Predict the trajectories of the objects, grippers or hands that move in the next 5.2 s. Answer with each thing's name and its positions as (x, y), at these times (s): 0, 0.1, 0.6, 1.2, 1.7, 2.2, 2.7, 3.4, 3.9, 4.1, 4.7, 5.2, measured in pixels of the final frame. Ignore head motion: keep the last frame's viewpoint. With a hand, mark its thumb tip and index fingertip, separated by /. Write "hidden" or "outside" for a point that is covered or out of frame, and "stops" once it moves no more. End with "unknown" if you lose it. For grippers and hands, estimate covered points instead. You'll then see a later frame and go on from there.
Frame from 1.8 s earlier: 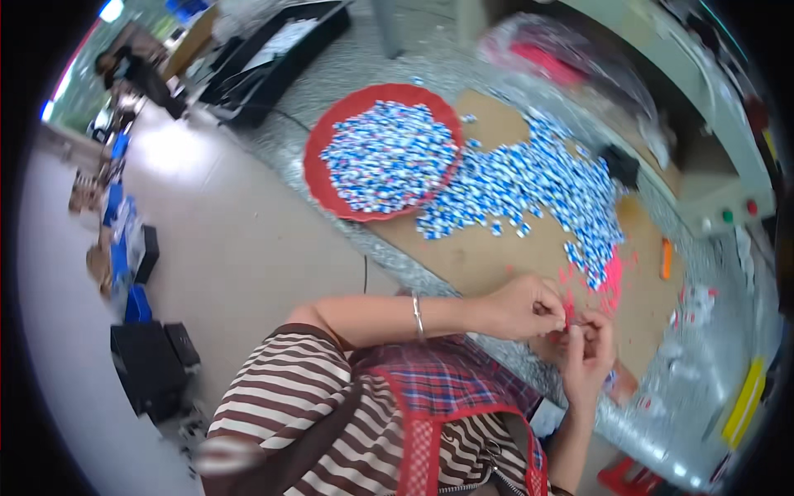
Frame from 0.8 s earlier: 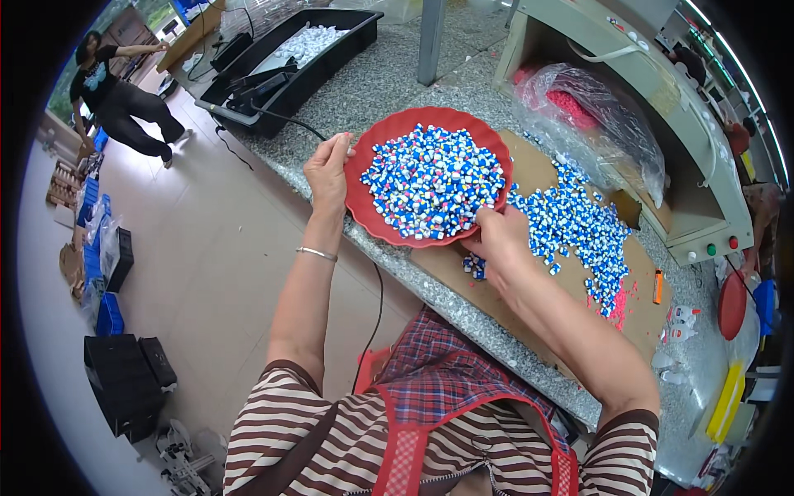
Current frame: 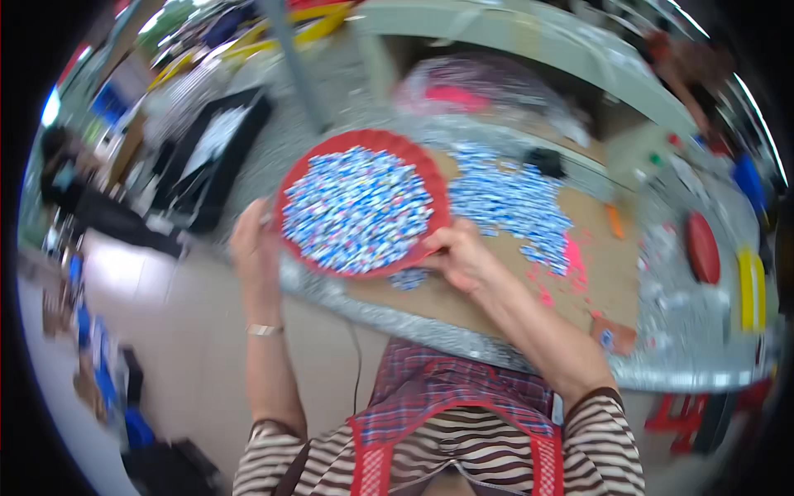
red scalloped plate of blue-white pieces: (360, 205) (398, 214) (702, 284) (732, 248) hidden hidden hidden hidden hidden hidden hidden hidden
red scalloped plate with gold emblem: (702, 248) (702, 248) (702, 248) (702, 248) (702, 253) (720, 262) (387, 198) (339, 221) stops
small blue-white toy piece: hidden hidden (375, 223) (414, 227) hidden hidden hidden (413, 332) (483, 338) (509, 339) (573, 339) (568, 328)
tiny pink plastic piece: hidden hidden hidden hidden hidden hidden hidden (430, 314) (523, 336) (539, 345) (578, 348) (589, 343)
left hand: (252, 219)/(258, 205) (237, 224)/(245, 208) (376, 207)/(386, 208) (427, 207)/(434, 210) (449, 227)/(452, 228) (367, 254)/(373, 251) (356, 316)/(363, 312) (425, 320)/(433, 317) (514, 339)/(521, 338) (532, 346)/(537, 348) (556, 343)/(562, 347) (545, 340)/(555, 329)
right hand: (425, 242)/(412, 220) (464, 263)/(452, 241) (707, 356)/(706, 329) (732, 282)/(735, 277) (700, 291)/(707, 285) (721, 304)/(718, 300) (522, 224)/(501, 209) (435, 252)/(432, 238) (530, 339)/(534, 334) (544, 349)/(551, 344) (581, 352)/(585, 351) (608, 347)/(610, 345)

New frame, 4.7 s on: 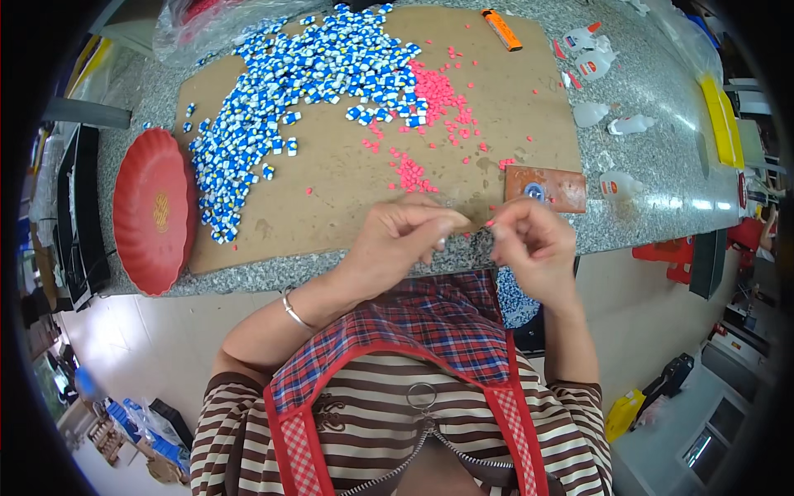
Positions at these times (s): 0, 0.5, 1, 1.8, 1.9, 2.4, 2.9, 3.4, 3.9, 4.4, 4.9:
small blue-white toy piece: (440, 243) (426, 226) (434, 221) (415, 214) (417, 216) (403, 238) (146, 188) stops
small blue-white toy piece: hidden hidden hidden hidden hidden hidden hidden (311, 163) (343, 190) (353, 188) (390, 220)
tiny pink plastic piece: (489, 224) (507, 212) (524, 200) (423, 216) (422, 217) hidden hidden hidden hidden hidden hidden
left hand: (447, 230)/(462, 230) (425, 231)/(439, 208) (428, 228)/(440, 203) (402, 219)/(419, 196) (405, 222)/(420, 197) (392, 243)/(404, 206) (217, 167)/(215, 147) (319, 170)/(325, 155) (368, 194)/(378, 187) (385, 194)/(396, 186) (409, 204)/(420, 203)
right hand: (497, 229)/(501, 226) (544, 204)/(547, 202) (529, 204)/(533, 206) (430, 223)/(436, 221) (429, 224)/(436, 221) (408, 241)/(415, 236) (417, 153)/(422, 151) (425, 159)/(426, 156) (430, 159)/(429, 151) (421, 169)/(423, 165) (428, 204)/(430, 195)

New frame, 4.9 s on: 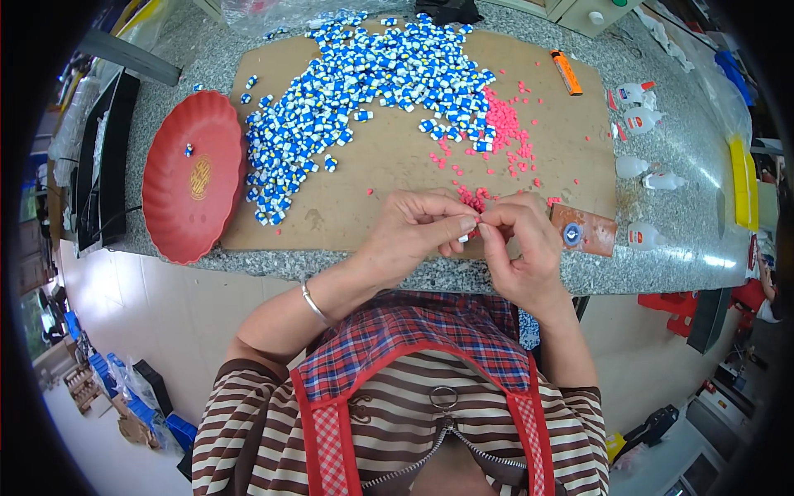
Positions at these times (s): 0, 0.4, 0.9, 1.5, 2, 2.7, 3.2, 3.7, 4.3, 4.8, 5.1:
small blue-white toy piece: (463, 238) (469, 244) (478, 237) (465, 240) (494, 243) (477, 254) (315, 204) (184, 170) stops
tiny pink plastic piece: (479, 219) (483, 224) (525, 233) (570, 236) (530, 247) hidden hidden hidden hidden hidden hidden
tiny pink plastic piece: hidden hidden hidden hidden hidden hidden hidden (493, 228) (497, 251) stops
left hand: (467, 224)/(477, 225) (474, 229)/(483, 231) (479, 232)/(494, 226) (473, 244)/(488, 230) (491, 246)/(507, 228) (480, 260)/(493, 224) (263, 148)/(265, 125) (405, 168)/(433, 158) (484, 254)/(500, 249) (478, 252)/(495, 233) (480, 246)/(497, 230)
right hand: (484, 227)/(491, 220) (490, 233)/(496, 227) (531, 239)/(539, 239) (580, 244)/(585, 241) (542, 254)/(548, 253) (489, 260)/(498, 256) (503, 205)/(506, 200) (502, 237)/(508, 230) (507, 256)/(513, 252) (580, 242)/(584, 239) (580, 240)/(583, 238)

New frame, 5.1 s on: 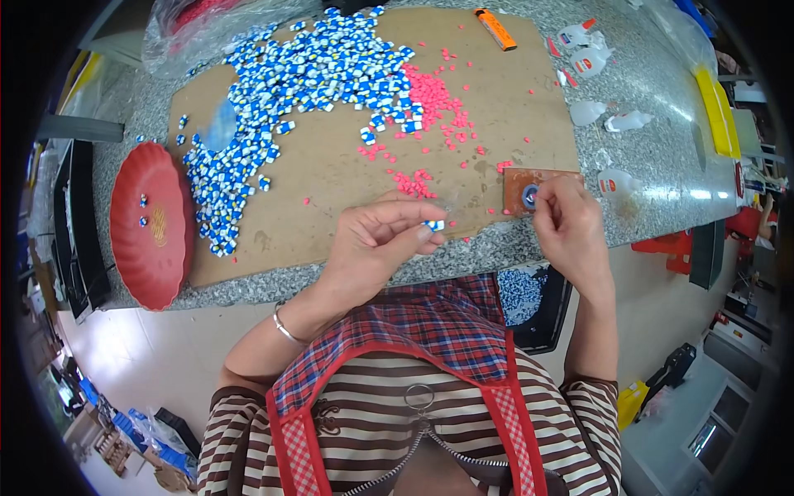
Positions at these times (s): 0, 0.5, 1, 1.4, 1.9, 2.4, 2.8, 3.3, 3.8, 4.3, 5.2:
small blue-white toy piece: (435, 224) (441, 224) (411, 248) (274, 230) (153, 216) stops
small blue-white toy piece: (367, 135) (367, 135) (367, 135) (367, 135) (375, 151) (332, 178) (352, 206) (367, 199) (398, 213) (432, 228) (434, 229)
tiny pink plastic piece: (448, 230) (449, 228) (414, 251) hidden hidden hidden hidden hidden hidden hidden hidden
tiny pink plastic piece: hidden hidden hidden hidden hidden hidden hidden hidden (431, 222) (511, 209) (483, 220)
left hand: (428, 232)/(442, 211) (435, 233)/(445, 210) (390, 252)/(387, 220) (146, 213)/(139, 192) (376, 154)/(390, 139) (339, 184)/(350, 172) (358, 213)/(370, 200) (374, 203)/(385, 193) (420, 219)/(431, 220) (433, 231)/(449, 216) (426, 231)/(444, 211)
right hand: (542, 202)/(545, 199) (458, 232)/(465, 229) (426, 243)/(432, 233) (461, 134)/(458, 127) (446, 137)/(449, 135) (416, 161)/(419, 156) (420, 158)/(420, 154) (414, 157)/(417, 154) (441, 223)/(445, 217) (516, 214)/(520, 215) (544, 204)/(546, 201)

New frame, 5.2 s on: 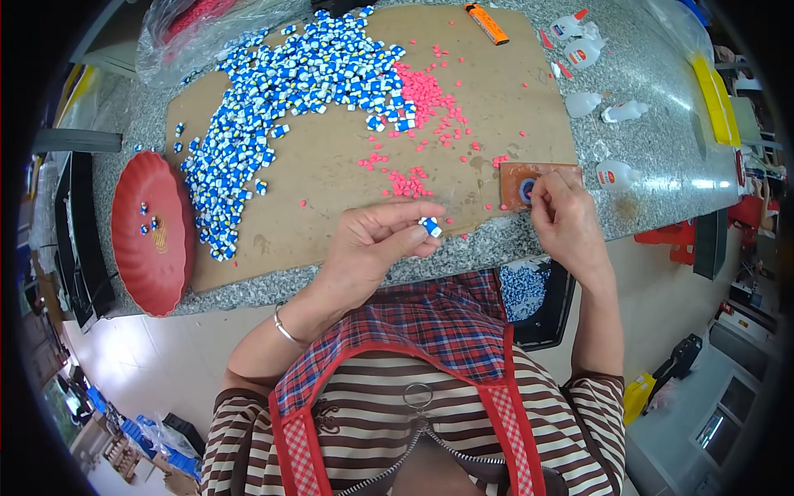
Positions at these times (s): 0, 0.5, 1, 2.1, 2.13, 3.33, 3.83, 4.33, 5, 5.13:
small blue-white toy piece: (431, 227) (434, 224) hidden (409, 222) (408, 222) (346, 201) (344, 204) (358, 213) (416, 246) (430, 250)
tiny pink plastic piece: (480, 216) (462, 225) (438, 222) (423, 221) (421, 221) hidden hidden hidden hidden hidden
left hand: (423, 229)/(440, 208) (428, 231)/(440, 207) (389, 215)/(404, 201) (408, 232)/(414, 208) (407, 231)/(413, 208) (343, 207)/(348, 186) (339, 211)/(344, 187) (361, 214)/(373, 197) (420, 229)/(429, 227) (435, 234)/(444, 231)
right hand: (543, 198)/(543, 195) (472, 228)/(480, 228) (445, 227)/(453, 224) (427, 232)/(431, 226) (426, 231)/(430, 226) (452, 194)/(454, 186) (424, 191)/(422, 186) (421, 190)/(422, 185) (440, 232)/(443, 225) (455, 236)/(456, 230)

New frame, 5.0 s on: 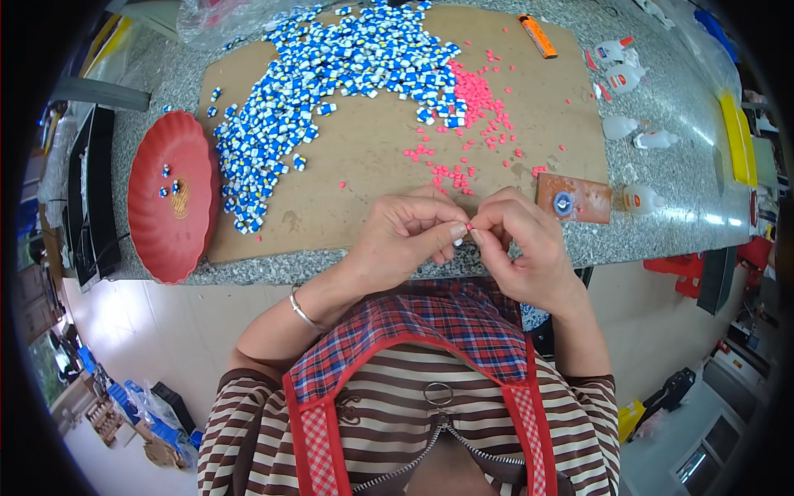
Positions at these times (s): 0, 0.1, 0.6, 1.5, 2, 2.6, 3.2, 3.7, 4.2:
small blue-white toy piece: (458, 242) (473, 248) (494, 239) (497, 222) (485, 228) (290, 210) (166, 207) stops
tiny pink plastic piece: (469, 227) (482, 233) (574, 211) (502, 227) hidden hidden hidden hidden hidden
left hand: (459, 225)/(467, 225) (473, 233)/(481, 231) (477, 236)/(493, 227) (482, 229)/(492, 206) (477, 237)/(488, 205) (194, 175)/(192, 153) (420, 130)/(436, 126) (466, 208)/(483, 203) (473, 214)/(483, 213)
right hand: (478, 231)/(485, 224) (492, 238)/(496, 231) (581, 215)/(585, 214) (509, 234)/(519, 231) (487, 234)/(498, 230) (477, 163)/(466, 154) (488, 185)/(496, 181) (483, 205)/(489, 199) (486, 218)/(491, 212)

